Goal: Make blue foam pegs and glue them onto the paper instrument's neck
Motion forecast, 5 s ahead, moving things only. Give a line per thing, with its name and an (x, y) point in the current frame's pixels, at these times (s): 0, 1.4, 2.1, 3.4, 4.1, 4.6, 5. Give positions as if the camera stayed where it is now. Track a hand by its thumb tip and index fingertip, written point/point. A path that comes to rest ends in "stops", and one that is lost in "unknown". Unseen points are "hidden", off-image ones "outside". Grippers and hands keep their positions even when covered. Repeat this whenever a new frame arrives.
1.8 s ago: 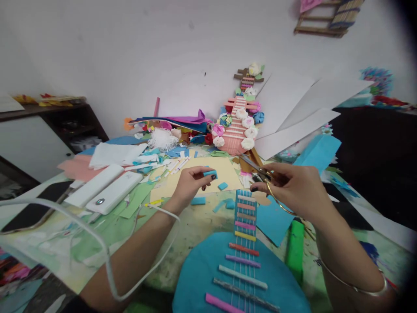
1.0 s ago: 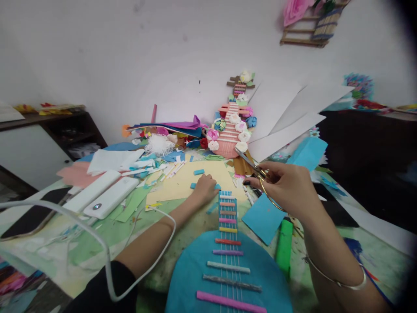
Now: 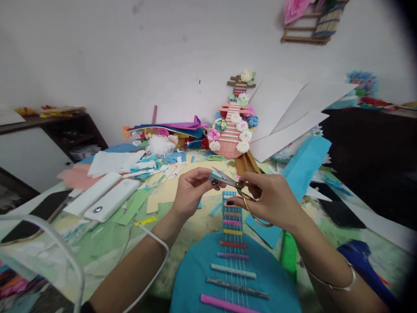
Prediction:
gold-handled scissors: (240, 188) (247, 183) (239, 189) (241, 183) (237, 188) (237, 189) (240, 188)
small blue foam peg: (216, 177) (216, 179) (215, 187) (212, 176) (213, 180) stops
left hand: (219, 181)/(218, 176) (219, 182)/(219, 177) (216, 185)/(222, 186) (215, 180)/(214, 177) (216, 182)/(215, 177) stops

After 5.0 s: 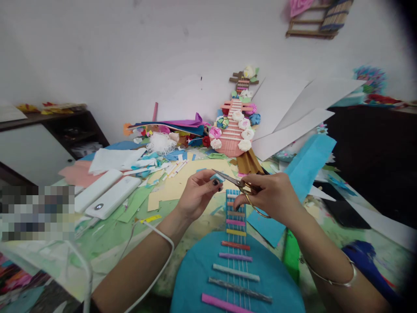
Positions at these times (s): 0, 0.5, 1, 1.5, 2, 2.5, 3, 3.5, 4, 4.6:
gold-handled scissors: (242, 186) (259, 173) (250, 182) (258, 200) stops
small blue foam peg: (217, 178) (199, 177) (198, 178) hidden hidden hidden hidden (227, 255) (227, 255) hidden
left hand: (220, 182)/(218, 178) (205, 178)/(205, 175) (204, 178)/(205, 180) (211, 172)/(209, 177) (238, 257)/(227, 248) outside outside (205, 204)/(207, 212) (223, 220)/(216, 232) (223, 234)/(221, 247)
right hand: (230, 199)/(246, 194) (248, 174)/(260, 175) (259, 190)/(257, 191) (251, 176)/(247, 172) (231, 253)/(232, 258) outside outside (285, 233)/(286, 257) (236, 227)/(229, 221) (230, 237)/(220, 237)

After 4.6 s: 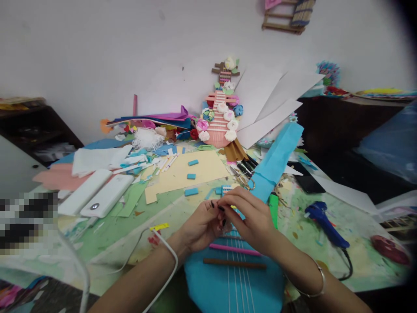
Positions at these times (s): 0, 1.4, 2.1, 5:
left hand: (222, 205)/(220, 217) (224, 205)/(222, 218) (221, 199)/(218, 217) (220, 193)/(230, 174)
right hand: (227, 206)/(219, 208) (225, 208)/(223, 212) (228, 206)/(221, 206) (280, 263)/(270, 249)

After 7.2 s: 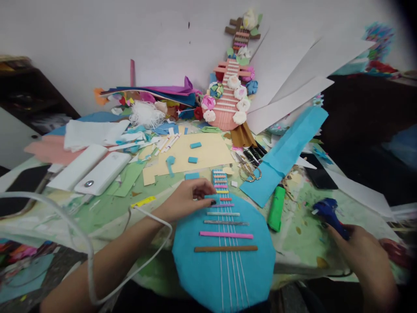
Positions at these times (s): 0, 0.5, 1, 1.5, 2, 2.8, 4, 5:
small blue foam peg: (212, 199) (208, 187) (227, 187) (231, 188) (213, 159) (216, 166) (230, 183) (219, 165)
dark blue glue gun: (330, 216) (312, 206) (288, 193) (253, 174) (287, 158) (263, 173) stops
left hand: (216, 202)/(216, 197) (209, 195)/(217, 177) (231, 194)/(228, 190) (237, 192)/(235, 191) (217, 162)/(216, 157) (217, 166)/(215, 160) (230, 184)/(227, 179) (220, 168)/(217, 162)

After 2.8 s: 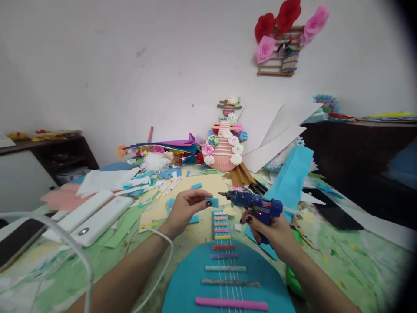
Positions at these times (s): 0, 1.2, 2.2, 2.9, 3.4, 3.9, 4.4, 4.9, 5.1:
small blue foam peg: (212, 203) (228, 222) (215, 201) (212, 199) (211, 199) (217, 205) (213, 200) (217, 207) (216, 208)
left hand: (212, 201)/(211, 197) (227, 222)/(224, 217) (215, 204)/(213, 199) (213, 201)/(210, 197) (212, 200)/(209, 196) (216, 206)/(214, 201) (213, 204)/(211, 199) (217, 211)/(217, 205) (217, 213)/(216, 205)
right hand: (247, 215)/(246, 216) (236, 221)/(244, 220) (243, 215)/(247, 219) (242, 217)/(242, 218) unknown

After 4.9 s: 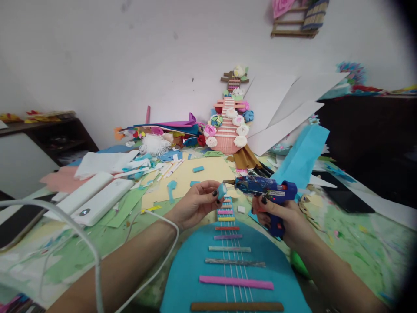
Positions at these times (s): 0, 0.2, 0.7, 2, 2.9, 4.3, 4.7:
small blue foam peg: (222, 190) (220, 191) (220, 191) (203, 171) (205, 171) (192, 130) (205, 128)
blue paper instrument: (233, 261) (233, 261) (233, 261) (233, 261) (233, 261) (233, 215) (232, 216)
dark blue glue gun: (267, 191) (266, 191) (268, 190) (361, 182) (413, 283) stops
left hand: (221, 195)/(220, 189) (221, 196)/(220, 188) (221, 197)/(220, 189) (201, 176)/(200, 169) (200, 175)/(200, 170) (181, 130)/(181, 125) (195, 128)/(193, 122)
right hand: (257, 199)/(257, 208) (257, 200)/(257, 208) (261, 198)/(260, 207) (334, 200)/(329, 192) (288, 246)/(289, 245) (290, 218)/(284, 203) (291, 222)/(285, 205)

